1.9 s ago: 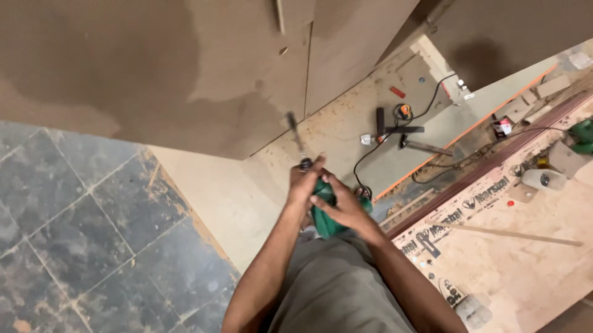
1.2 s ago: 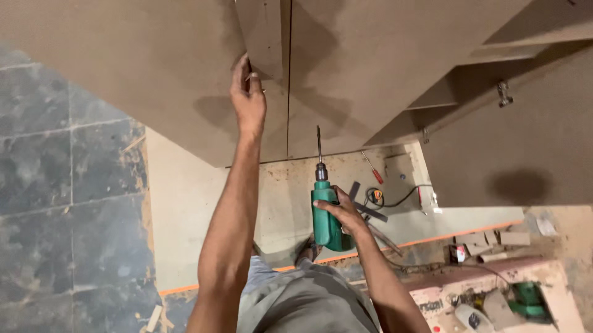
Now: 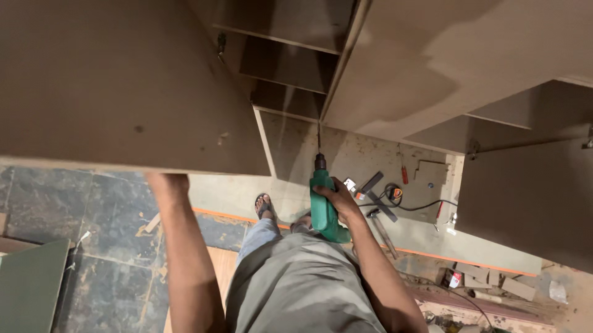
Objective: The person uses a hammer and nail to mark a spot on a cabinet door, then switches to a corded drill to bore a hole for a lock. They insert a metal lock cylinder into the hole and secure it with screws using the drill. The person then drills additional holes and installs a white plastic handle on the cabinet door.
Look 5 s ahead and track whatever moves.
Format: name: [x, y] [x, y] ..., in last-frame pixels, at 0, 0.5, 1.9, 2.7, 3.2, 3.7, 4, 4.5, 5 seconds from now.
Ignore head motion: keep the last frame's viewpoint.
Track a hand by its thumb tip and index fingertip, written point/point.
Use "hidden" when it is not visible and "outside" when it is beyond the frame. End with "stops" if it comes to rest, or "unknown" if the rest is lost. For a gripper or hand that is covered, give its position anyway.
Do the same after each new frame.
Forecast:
green corded drill: [322, 202] [316, 205] [309, 208] [315, 210] [311, 213] [305, 211] [311, 215] [356, 212] outside
spade drill bit: [319, 137] [308, 136] [293, 143] [291, 150] [284, 152] [275, 149] [284, 156] [400, 212] outside
brown cabinet door: [120, 97] [98, 112] [108, 123] [108, 123] [142, 144] [149, 134] [139, 126] [239, 135] [239, 135]
left hand: [151, 143]/[153, 127] [105, 177]/[118, 163] [296, 169]/[305, 172] [164, 153]/[177, 142] [195, 154]/[168, 174] [162, 160]/[128, 165] [166, 148]/[128, 175] [251, 172]/[238, 171] [373, 231]/[375, 227]
right hand: [316, 188]/[319, 182] [308, 190]/[312, 184] [300, 204]/[305, 191] [303, 205]/[310, 193] [298, 205]/[305, 194] [293, 204]/[298, 193] [299, 208]/[303, 197] [357, 202]/[361, 196] outside

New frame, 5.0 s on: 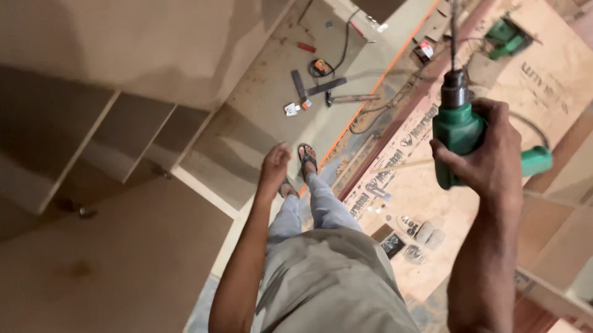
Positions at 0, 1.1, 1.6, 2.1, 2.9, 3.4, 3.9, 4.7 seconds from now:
green corded drill: [461, 139] [257, 196] [222, 332] [332, 205] [332, 166] [319, 170] [321, 170] [331, 175]
spade drill bit: [454, 35] hidden hidden [267, 150] [312, 136] [290, 141] [298, 135] [317, 141]
left hand: [290, 152]/[289, 144] [209, 181]/[212, 171] [152, 309]/[164, 294] [280, 176]/[297, 179] [319, 145]/[322, 148] [306, 152]/[309, 154] [319, 151]/[317, 153] [328, 157]/[328, 160]
right hand: [430, 146]/[469, 111] [376, 168]/[373, 166] [562, 73]/[524, 85] [473, 163]/[466, 164] [348, 180]/[347, 163] [336, 176]/[331, 161] [334, 178]/[333, 165] [337, 169]/[331, 159]

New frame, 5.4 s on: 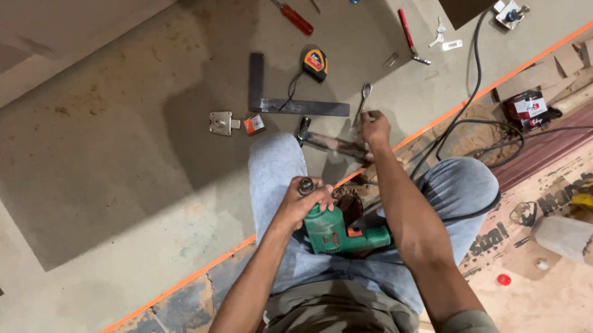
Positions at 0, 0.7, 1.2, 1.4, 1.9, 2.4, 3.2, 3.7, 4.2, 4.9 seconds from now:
green corded drill: [327, 229] [315, 186] [319, 179] [323, 182] [322, 180] [326, 181] [489, 117] [349, 202] [313, 231] [313, 217]
spade drill bit: [362, 102] [383, 108] stops
wooden-handled hammer: [332, 143] [332, 143] [332, 143] [332, 143] [332, 143] [332, 143] [332, 143] [324, 143] [318, 143] [279, 121]
left hand: [330, 187]/[321, 201] [323, 146]/[312, 161] [325, 153]/[318, 167] [332, 154]/[320, 168] [333, 155]/[324, 168] [344, 163]/[330, 158] [302, 143]/[307, 146] [330, 166]/[330, 163] [299, 213]/[292, 198] [296, 198]/[296, 188]
right hand: [362, 111]/[365, 112] [334, 207]/[340, 182] [334, 196]/[342, 164] [334, 194]/[342, 157] [333, 195]/[342, 152] [335, 196]/[345, 155] [494, 194]/[537, 132] [377, 238]/[379, 190] [338, 150]/[342, 135] [292, 123]/[294, 116]

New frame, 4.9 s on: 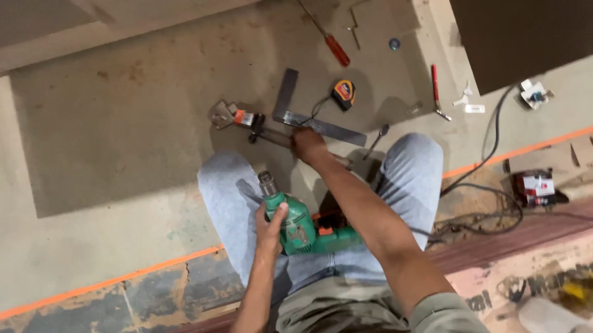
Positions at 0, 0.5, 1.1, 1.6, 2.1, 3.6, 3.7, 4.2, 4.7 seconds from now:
green corded drill: [296, 226] [318, 214] [335, 211] stops
wooden-handled hammer: [283, 140] [316, 163] [310, 160] stops
left hand: [285, 205]/[286, 198] [311, 188]/[312, 184] [334, 182]/[331, 176] [341, 176]/[335, 170] stops
right hand: [294, 144]/[297, 138] [344, 176]/[347, 168] [369, 187]/[369, 182] [369, 188]/[371, 186] [369, 188]/[371, 188] [363, 188]/[367, 189] [363, 187]/[367, 189] [361, 189]/[361, 186] [359, 192]/[359, 188]

